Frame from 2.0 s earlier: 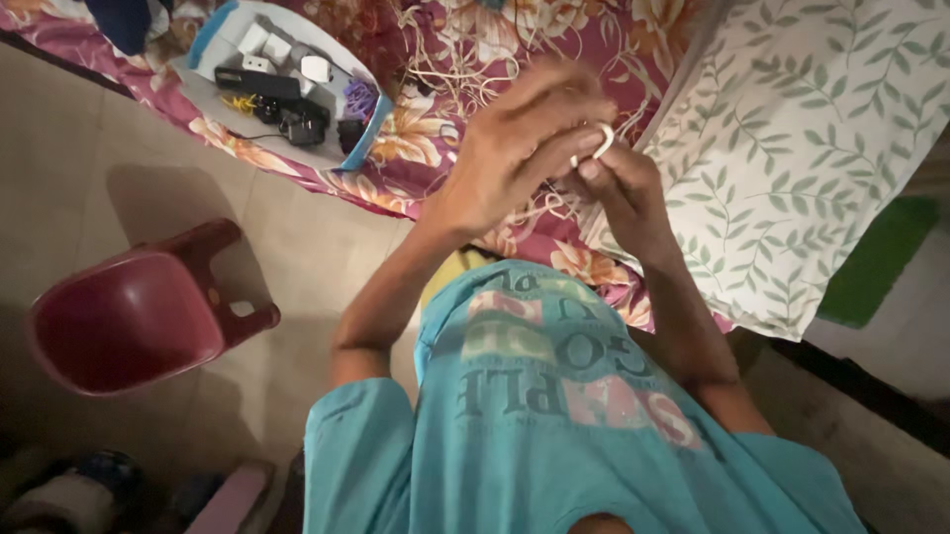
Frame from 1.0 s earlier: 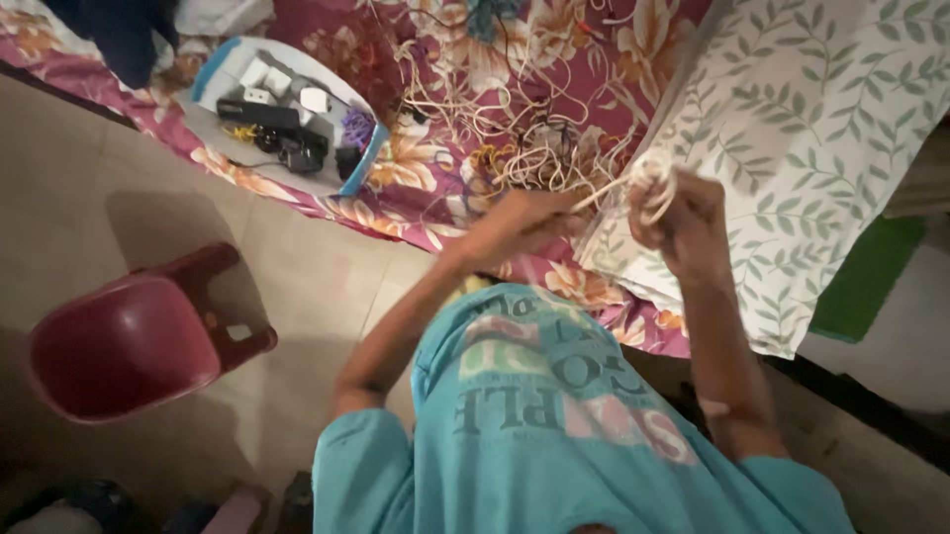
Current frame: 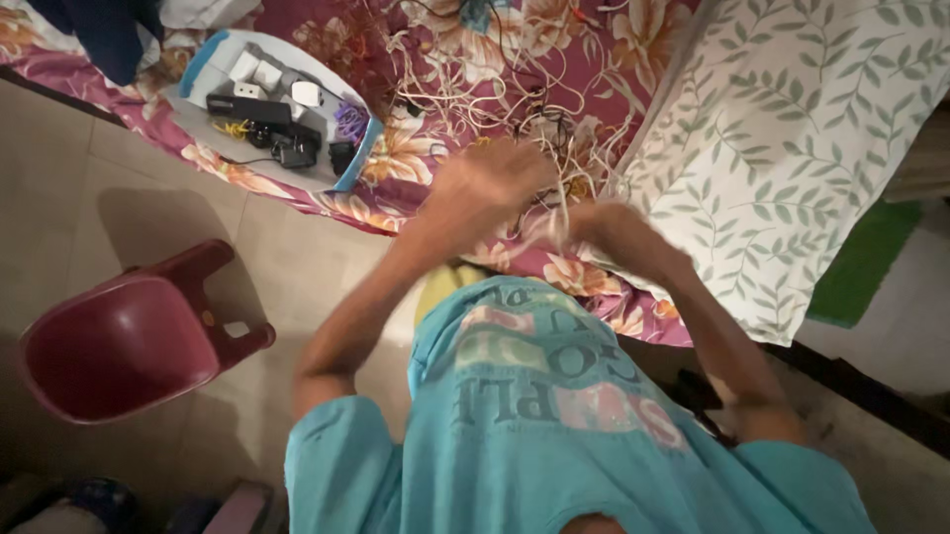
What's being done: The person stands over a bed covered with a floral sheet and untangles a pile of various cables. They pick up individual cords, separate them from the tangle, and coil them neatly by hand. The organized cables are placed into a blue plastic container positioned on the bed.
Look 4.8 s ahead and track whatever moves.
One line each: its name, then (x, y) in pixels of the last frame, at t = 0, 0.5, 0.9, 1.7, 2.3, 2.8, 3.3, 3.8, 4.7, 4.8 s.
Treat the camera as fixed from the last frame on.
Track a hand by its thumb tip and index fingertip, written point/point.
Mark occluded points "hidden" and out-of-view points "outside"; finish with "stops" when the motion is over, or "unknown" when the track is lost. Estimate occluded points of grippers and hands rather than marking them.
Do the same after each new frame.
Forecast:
white charging cable: (555, 223) (711, 165) (732, 121) (643, 210) (609, 178) (603, 184) (595, 191) (592, 213) (578, 176) (571, 172)
left hand: (544, 204)/(549, 184) (568, 221)/(590, 197) (585, 241)/(610, 228) (575, 220)/(589, 194) (572, 210)/(568, 190) (575, 201)/(570, 196) (560, 190)/(556, 211) (569, 201)/(548, 194) (550, 187)/(552, 164) (545, 178)/(547, 160)
right hand: (616, 205)/(606, 200) (697, 172)/(688, 171) (717, 143)/(706, 146) (641, 204)/(621, 206) (613, 189)/(602, 166) (613, 195)/(607, 175) (607, 206)/(606, 185) (608, 222)/(602, 209) (591, 184)/(577, 175) (590, 181)/(570, 169)

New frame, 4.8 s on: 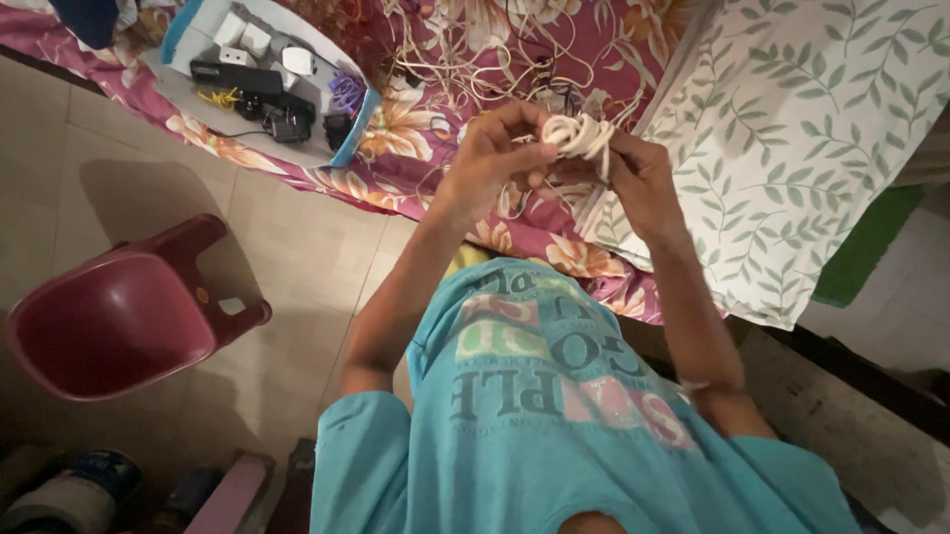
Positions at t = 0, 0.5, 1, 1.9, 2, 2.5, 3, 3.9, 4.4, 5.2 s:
white charging cable: (579, 139) (537, 125) (529, 130) (478, 117) (475, 118) (463, 108) (486, 119) (489, 229) (586, 38) (566, 97)
left hand: (551, 147)/(552, 126) (506, 102)/(509, 106) (498, 112)/(514, 108) (434, 140)/(437, 96) (435, 142)/(434, 97) (427, 147)/(409, 114) (412, 134)/(400, 113) (448, 122)/(429, 106) (497, 141)/(474, 147) (499, 142)/(492, 129)
right hand: (599, 149)/(577, 135) (575, 139)/(530, 132) (560, 132)/(534, 140) (518, 121)/(489, 116) (521, 112)/(489, 116) (491, 114)/(473, 94) (512, 117)/(494, 102) (520, 267)/(517, 251) (580, 60)/(594, 74) (581, 104)/(569, 81)

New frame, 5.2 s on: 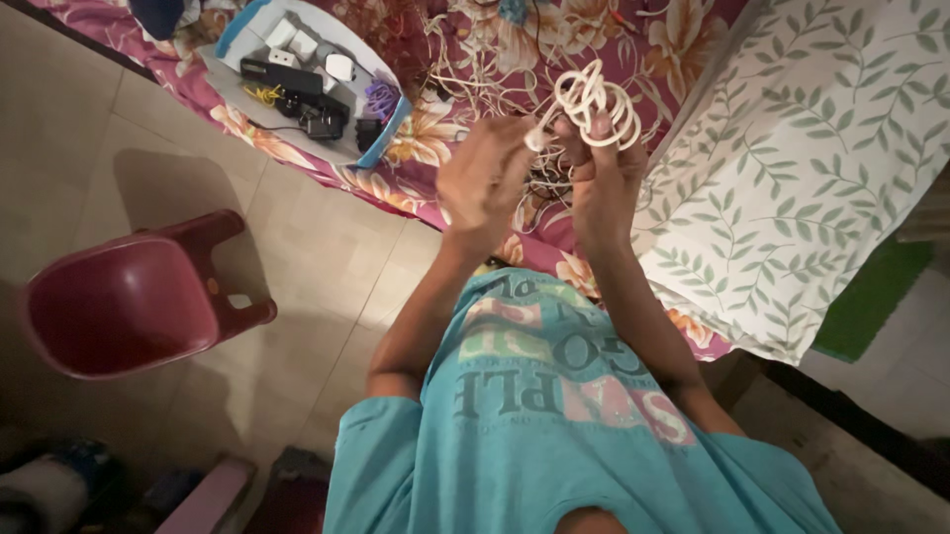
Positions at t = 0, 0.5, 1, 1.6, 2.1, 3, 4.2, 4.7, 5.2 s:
white charging cable: (592, 108) (598, 117) (614, 136) (594, 153) (582, 149) (304, 79) (321, 91) (374, 74) (454, 55)
left hand: (529, 139)/(526, 125) (572, 160)/(570, 140) (570, 177)/(587, 139) (576, 194)/(601, 158) (542, 168)/(528, 113) (233, 72)/(224, 63) (395, 103)/(376, 74) (449, 111)/(450, 102) (455, 43)/(463, 39)
right hand: (604, 119)/(595, 100) (605, 134)/(590, 118) (605, 152)/(614, 119) (576, 187)/(585, 141) (582, 175)/(586, 140) (493, 175)/(475, 168) (516, 180)/(508, 169) (466, 136)/(467, 89) (548, 140)/(546, 126)

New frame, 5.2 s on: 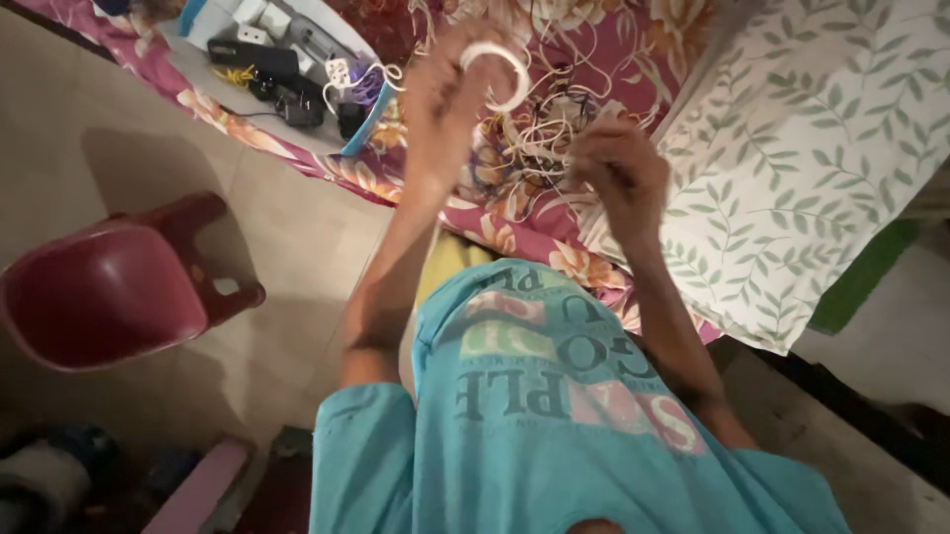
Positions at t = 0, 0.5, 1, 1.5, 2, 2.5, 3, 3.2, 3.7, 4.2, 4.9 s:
white charging cable: (482, 74) (443, 53) (446, 54) (591, 132) (523, 148) (591, 143) (645, 160) (636, 161) (609, 122) (605, 192) (577, 255)
left hand: (484, 60)/(493, 56) (529, 95)/(534, 71) (476, 105)/(469, 76) (574, 212)/(585, 194) (562, 184)/(567, 155) (558, 161)/(545, 126) (605, 188)/(621, 165) (607, 190)/(621, 161) (617, 157)/(605, 129) (576, 179)/(575, 163) (597, 203)/(601, 194)
right hand: (578, 162)/(576, 148) (609, 170)/(602, 144) (561, 202)/(559, 186) (609, 122)/(579, 100) (568, 158)/(547, 144) (652, 132)/(611, 128) (645, 133)/(625, 81) (632, 135)/(612, 80) (600, 171)/(585, 153) (633, 199)/(629, 198) (610, 241)/(612, 238)

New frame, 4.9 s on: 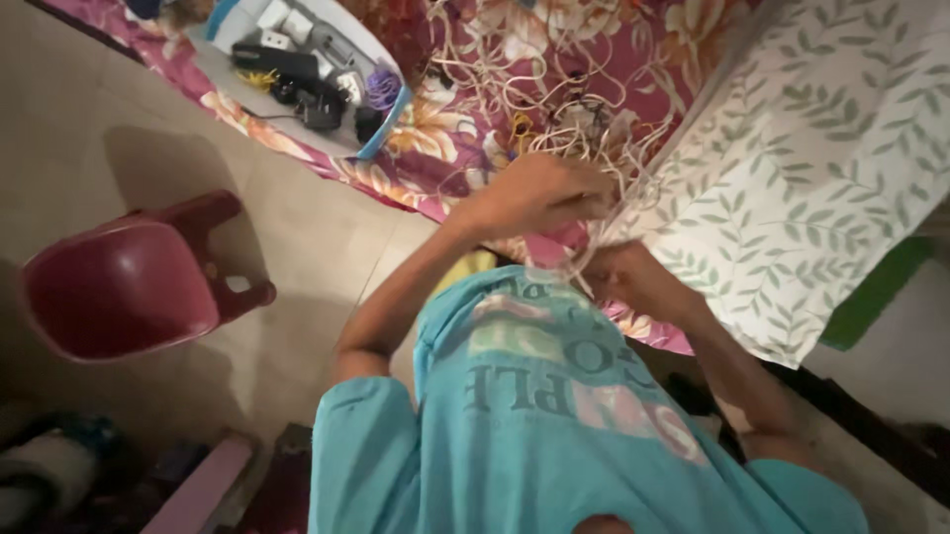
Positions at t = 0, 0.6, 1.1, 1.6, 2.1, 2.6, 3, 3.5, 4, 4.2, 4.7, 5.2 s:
white charging cable: (572, 267) (617, 233) (668, 266) (721, 166) (737, 163) (718, 195) (697, 207) (650, 203) (541, 138) (467, 148) (335, 84) (335, 84)
left hand: (590, 215)/(594, 205) (607, 229)/(613, 214) (603, 205)/(602, 203) (610, 190)/(636, 160) (647, 186)/(672, 163) (660, 173)/(673, 144) (671, 191)/(677, 173) (664, 137)/(661, 129) (536, 167)/(518, 109) (470, 153)/(458, 127) (384, 82)/(344, 44) (586, 81)/(591, 85)
right hand: (606, 253)/(608, 250) (626, 245)/(629, 249) (693, 258)/(679, 244) (687, 188)/(704, 151) (709, 180)/(725, 142) (679, 191)/(686, 170) (663, 212)/(664, 196) (606, 210)/(616, 186) (541, 186)/(528, 175) (474, 194)/(470, 161) (527, 185)/(520, 169) (583, 115)/(634, 77)

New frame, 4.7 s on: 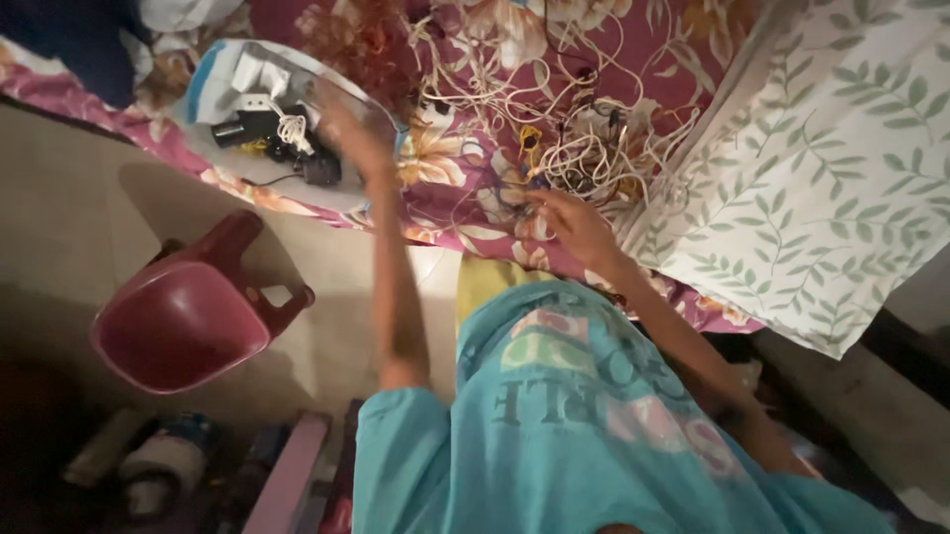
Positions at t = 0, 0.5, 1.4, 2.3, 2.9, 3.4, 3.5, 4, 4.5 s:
thin black cable: (594, 116) (594, 116) (661, 192) (660, 269) (661, 249) (632, 263) (735, 206) (630, 258) (747, 254)
left hand: (372, 105)/(322, 80) (592, 79)/(598, 80) (587, 184)/(577, 136) (635, 323)/(652, 306) (633, 268)/(652, 239) (615, 244)/(626, 229) (630, 275)/(651, 261) (609, 291)/(612, 280) (630, 295)/(648, 272)
right hand: (541, 209)/(531, 189) (594, 134)/(648, 87) (650, 211)/(644, 196) (672, 292)/(658, 269) (671, 266)/(649, 270) (684, 272)/(663, 262) (745, 220)/(713, 213) (626, 264)/(613, 259) (692, 272)/(681, 259)

